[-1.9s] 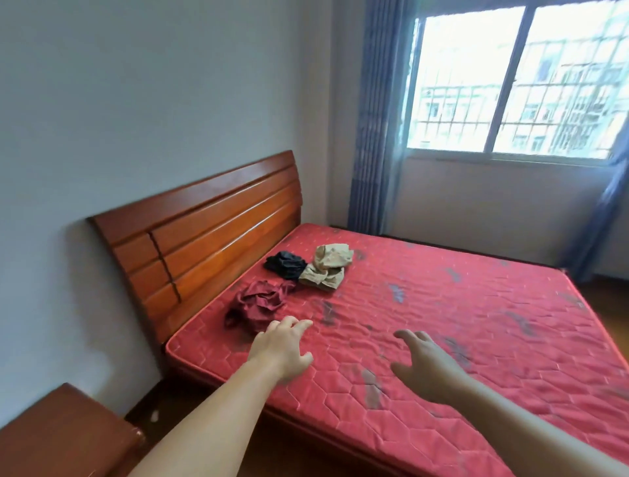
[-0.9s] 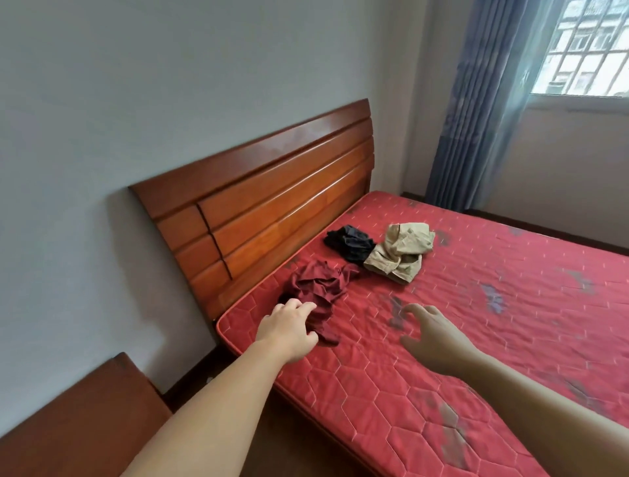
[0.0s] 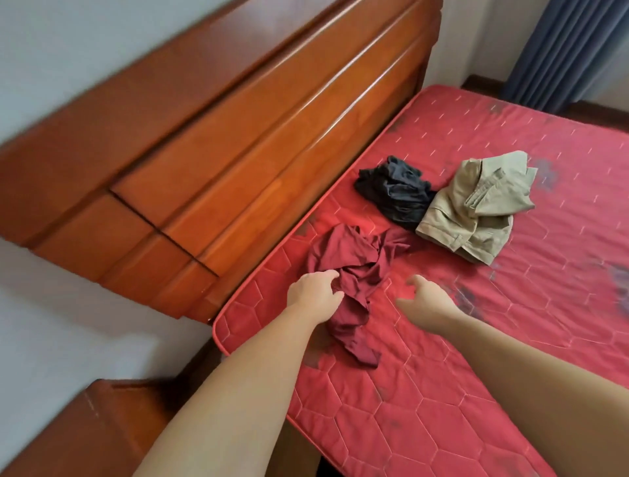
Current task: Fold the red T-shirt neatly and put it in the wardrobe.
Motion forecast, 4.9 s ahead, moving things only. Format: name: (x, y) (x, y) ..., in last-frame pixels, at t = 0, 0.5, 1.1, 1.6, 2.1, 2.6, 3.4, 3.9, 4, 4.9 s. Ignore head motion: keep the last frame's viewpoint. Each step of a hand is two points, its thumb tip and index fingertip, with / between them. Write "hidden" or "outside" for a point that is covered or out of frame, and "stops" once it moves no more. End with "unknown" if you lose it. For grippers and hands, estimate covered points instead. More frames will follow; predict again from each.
dark red shirt: (356, 270) (348, 266) (345, 276) (397, 242) outside outside outside outside outside outside
left hand: (342, 288)/(338, 270) (333, 267)/(324, 256) (328, 256)/(335, 251) (472, 215)/(442, 212) unknown
right hand: (399, 298)/(405, 283) (353, 272)/(359, 266) (344, 254)/(349, 263) (479, 231)/(504, 218) unknown

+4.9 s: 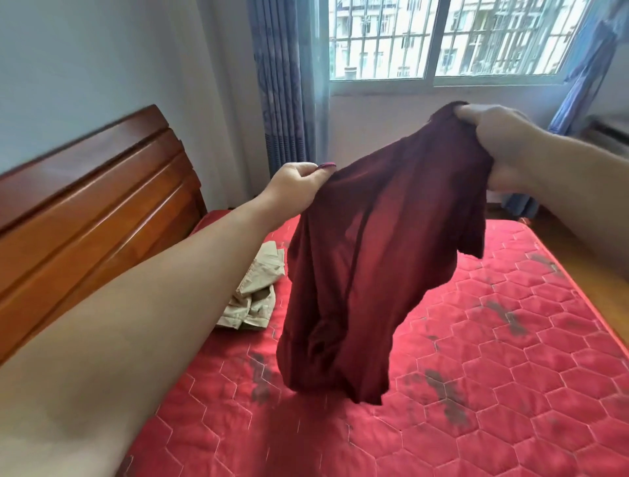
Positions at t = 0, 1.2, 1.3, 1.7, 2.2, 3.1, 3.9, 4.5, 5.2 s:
dark red shirt: (374, 251) (365, 253) (364, 267) (402, 319) (402, 292) (365, 293) (420, 305) (391, 321) (413, 319)
right hand: (447, 108)/(424, 122) (388, 316)/(389, 322) (388, 293)/(388, 304) (410, 179)/(405, 196) (422, 285)/(416, 272) (385, 244)/(377, 273) (426, 193)/(427, 202) (431, 268)/(427, 282) (457, 246)/(453, 243)

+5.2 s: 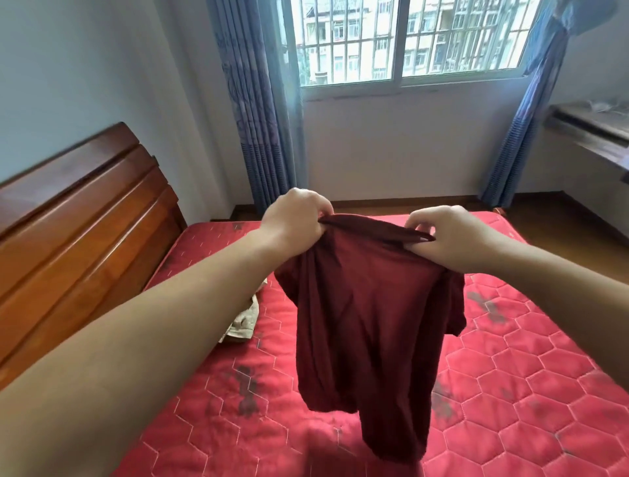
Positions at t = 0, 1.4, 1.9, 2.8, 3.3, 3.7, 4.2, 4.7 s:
dark red shirt: (371, 320) (360, 337) (358, 335) (369, 327) (368, 317) (376, 321) (401, 328) (390, 327)
left hand: (332, 221)/(336, 217) (299, 226)/(296, 225) (303, 223)/(288, 216) (297, 221)/(296, 234) (348, 187)/(350, 196) (374, 189)/(370, 199) (394, 175)/(405, 192) (357, 215)/(369, 209)
right hand: (408, 244)/(403, 242) (439, 278)/(434, 275) (413, 288)/(417, 285) (445, 236)/(421, 219) (420, 241)/(386, 228) (389, 214)/(386, 225) (396, 186)/(403, 203) (442, 261)/(456, 257)

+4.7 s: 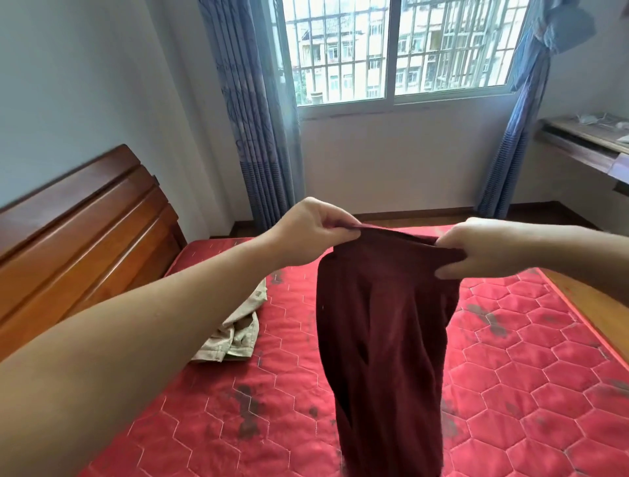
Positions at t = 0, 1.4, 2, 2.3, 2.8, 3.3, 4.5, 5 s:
dark red shirt: (388, 344) (388, 289) (371, 326) (357, 333) (369, 315) (386, 325) (389, 301) (385, 294)
left hand: (353, 234)/(364, 229) (328, 157)/(331, 155) (344, 204)/(333, 206) (363, 192)/(358, 194) (377, 189)/(389, 198) (376, 213)/(388, 197) (334, 285)/(335, 279) (332, 274)/(340, 276)
right hand: (436, 277)/(451, 273) (433, 162)/(459, 178) (411, 219)/(414, 223) (384, 207)/(374, 230) (379, 191)/(369, 211) (413, 178)/(407, 159) (406, 212)/(416, 223) (422, 220)/(437, 232)

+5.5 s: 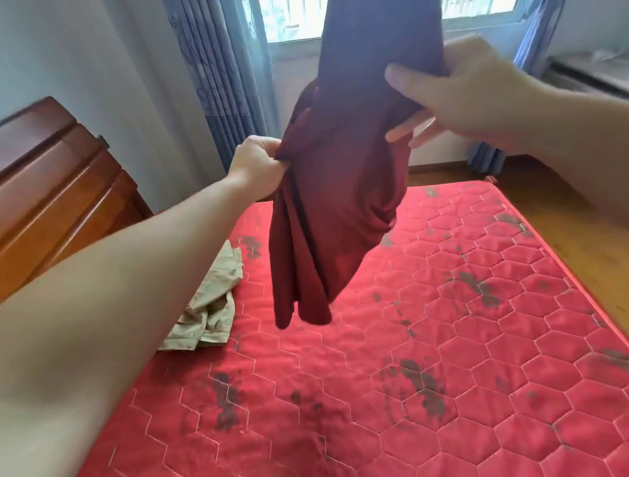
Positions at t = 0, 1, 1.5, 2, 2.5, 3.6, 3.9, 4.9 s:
dark red shirt: (344, 167) outside (402, 454) (395, 422) (394, 420) (396, 428) outside (388, 458)
left hand: (288, 163)/(293, 166) outside (390, 448)/(396, 441) (375, 385)/(366, 379) (368, 387)/(365, 378) outside outside (382, 444)/(375, 414)
right hand: (387, 74)/(377, 93) outside (416, 460)/(412, 455) (405, 387)/(407, 384) (408, 388)/(409, 380) outside outside (392, 454)/(391, 427)

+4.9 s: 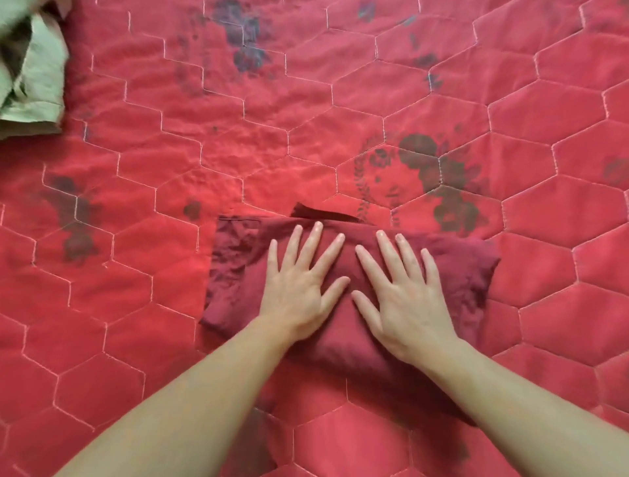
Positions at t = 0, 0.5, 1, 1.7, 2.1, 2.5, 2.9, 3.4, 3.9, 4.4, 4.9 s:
dark red shirt: (352, 300) (370, 296) (370, 297) (404, 294) (404, 300) (398, 298) (483, 307) (482, 315) (479, 309) (497, 310) (517, 328)
left hand: (343, 279)/(337, 233) (273, 282)/(245, 247) (263, 324)/(235, 303) (415, 366)/(435, 323) (373, 298)/(356, 259) (355, 282)/(340, 253) (479, 342)/(471, 302) (483, 380)/(488, 344) (445, 340)/(461, 307) (453, 338)/(472, 312) (480, 318)/(443, 303)
right hand: (359, 294)/(364, 252) (383, 277)/(384, 229) (313, 369)/(322, 314) (390, 287)/(405, 308) (443, 302)/(431, 294) (392, 289)/(390, 285) (487, 311)/(478, 308) (421, 276)/(479, 205) (510, 272)/(520, 258) (526, 225)/(524, 238) (550, 259)/(564, 263)

